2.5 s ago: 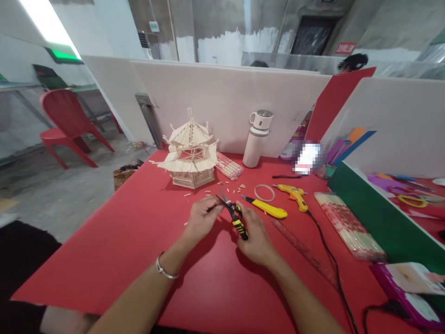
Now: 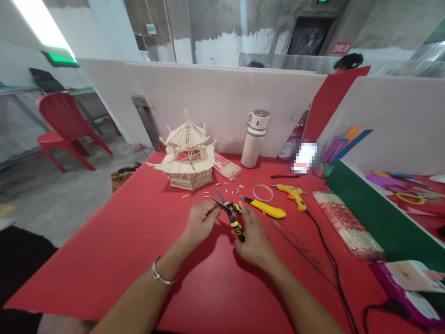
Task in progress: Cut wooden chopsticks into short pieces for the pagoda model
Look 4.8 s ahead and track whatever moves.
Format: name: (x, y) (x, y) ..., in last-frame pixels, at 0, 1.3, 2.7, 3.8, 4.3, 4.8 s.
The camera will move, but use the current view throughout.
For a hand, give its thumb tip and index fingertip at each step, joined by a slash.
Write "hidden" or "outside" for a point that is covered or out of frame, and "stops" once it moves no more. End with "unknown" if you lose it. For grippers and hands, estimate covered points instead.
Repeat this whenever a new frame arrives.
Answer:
left hand: (218, 209)/(216, 220) (219, 207)/(223, 210) (219, 206)/(223, 211) (219, 206)/(223, 211) (218, 208)/(219, 216) (217, 209)/(215, 218)
right hand: (239, 236)/(240, 203) (239, 233)/(237, 210) (240, 236)/(234, 208) (239, 235)/(236, 211) stops

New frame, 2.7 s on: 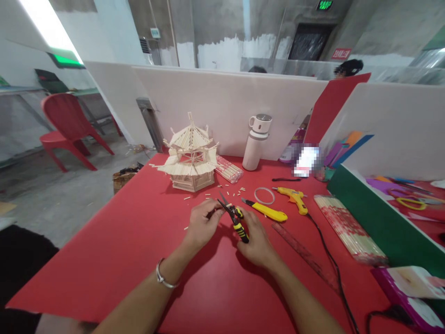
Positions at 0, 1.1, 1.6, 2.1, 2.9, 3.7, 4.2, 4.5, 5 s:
left hand: (222, 208)/(226, 213) (222, 208)/(226, 213) (221, 210)/(221, 218) (220, 211)/(218, 220) (222, 210)/(219, 220) (220, 213)/(222, 219) (221, 212)/(219, 221) stops

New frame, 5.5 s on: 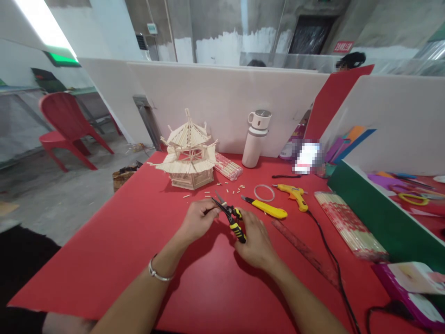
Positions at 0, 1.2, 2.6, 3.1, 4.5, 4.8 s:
left hand: (218, 210)/(218, 219) (220, 206)/(222, 210) (219, 207)/(213, 219) (220, 207)/(217, 217) (220, 207)/(223, 211) (220, 209)/(222, 211)
right hand: (239, 236)/(236, 212) (243, 248)/(229, 215) (242, 250)/(230, 217) (243, 257)/(226, 223) (240, 242)/(236, 209) (241, 242)/(237, 208)

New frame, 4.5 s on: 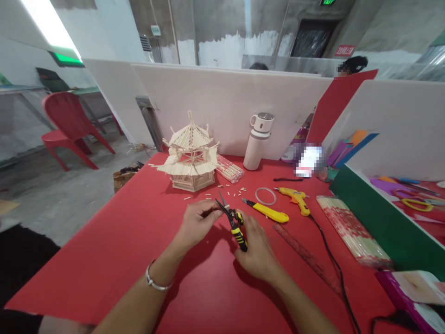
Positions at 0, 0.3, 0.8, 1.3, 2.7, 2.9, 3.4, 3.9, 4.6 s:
left hand: (222, 211)/(225, 214) (222, 212)/(223, 215) (221, 213)/(221, 220) (223, 212)/(223, 217) (223, 211)/(223, 218) (222, 212)/(221, 222) (222, 212)/(220, 224) (223, 212)/(222, 219) (222, 213)/(218, 225)

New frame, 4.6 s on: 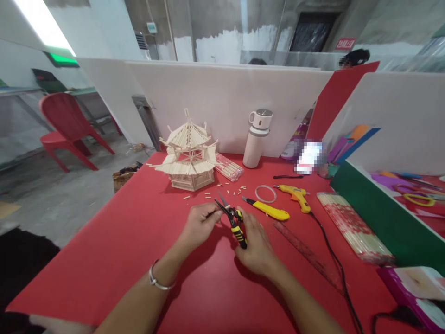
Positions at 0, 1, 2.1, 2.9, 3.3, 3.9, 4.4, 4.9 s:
yellow and black snips: (235, 225) (234, 224) (236, 223) (236, 224) (234, 224) (235, 223) (234, 223) (244, 218)
left hand: (221, 212)/(217, 224) (221, 211)/(218, 223) (224, 211)/(223, 216) (222, 211)/(220, 221) (221, 211)/(215, 223) (222, 210)/(218, 222) (224, 210)/(220, 222) (219, 204)/(222, 207)
right hand: (242, 245)/(238, 210) (241, 244)/(236, 216) (243, 244)/(237, 215) (242, 244)/(236, 217) (241, 247)/(234, 218) (242, 245)/(236, 215) (241, 249)/(231, 226) (241, 245)/(235, 217)

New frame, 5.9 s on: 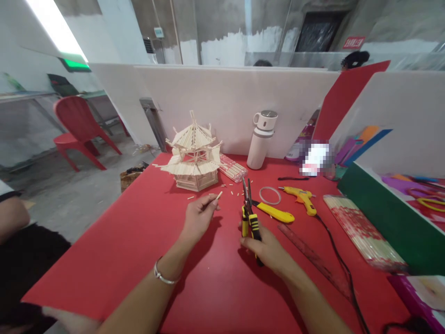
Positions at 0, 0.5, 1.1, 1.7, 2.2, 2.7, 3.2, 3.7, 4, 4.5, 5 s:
yellow and black snips: (250, 217) (251, 216) (239, 221) (238, 223) stops
short wooden chopstick piece: (218, 197) (216, 198) (220, 204) (221, 206) (221, 207) stops
left hand: (217, 203)/(219, 202) (217, 202)/(217, 202) (220, 206)/(221, 213) (219, 210)/(221, 220) (220, 209)/(220, 219) (220, 209)/(220, 220) (220, 210)/(218, 222) (220, 211)/(220, 221) (221, 212)/(223, 216) stops
right hand: (240, 241)/(241, 233) (247, 245)/(240, 232) (248, 242)/(246, 209) (247, 242)/(244, 210) stops

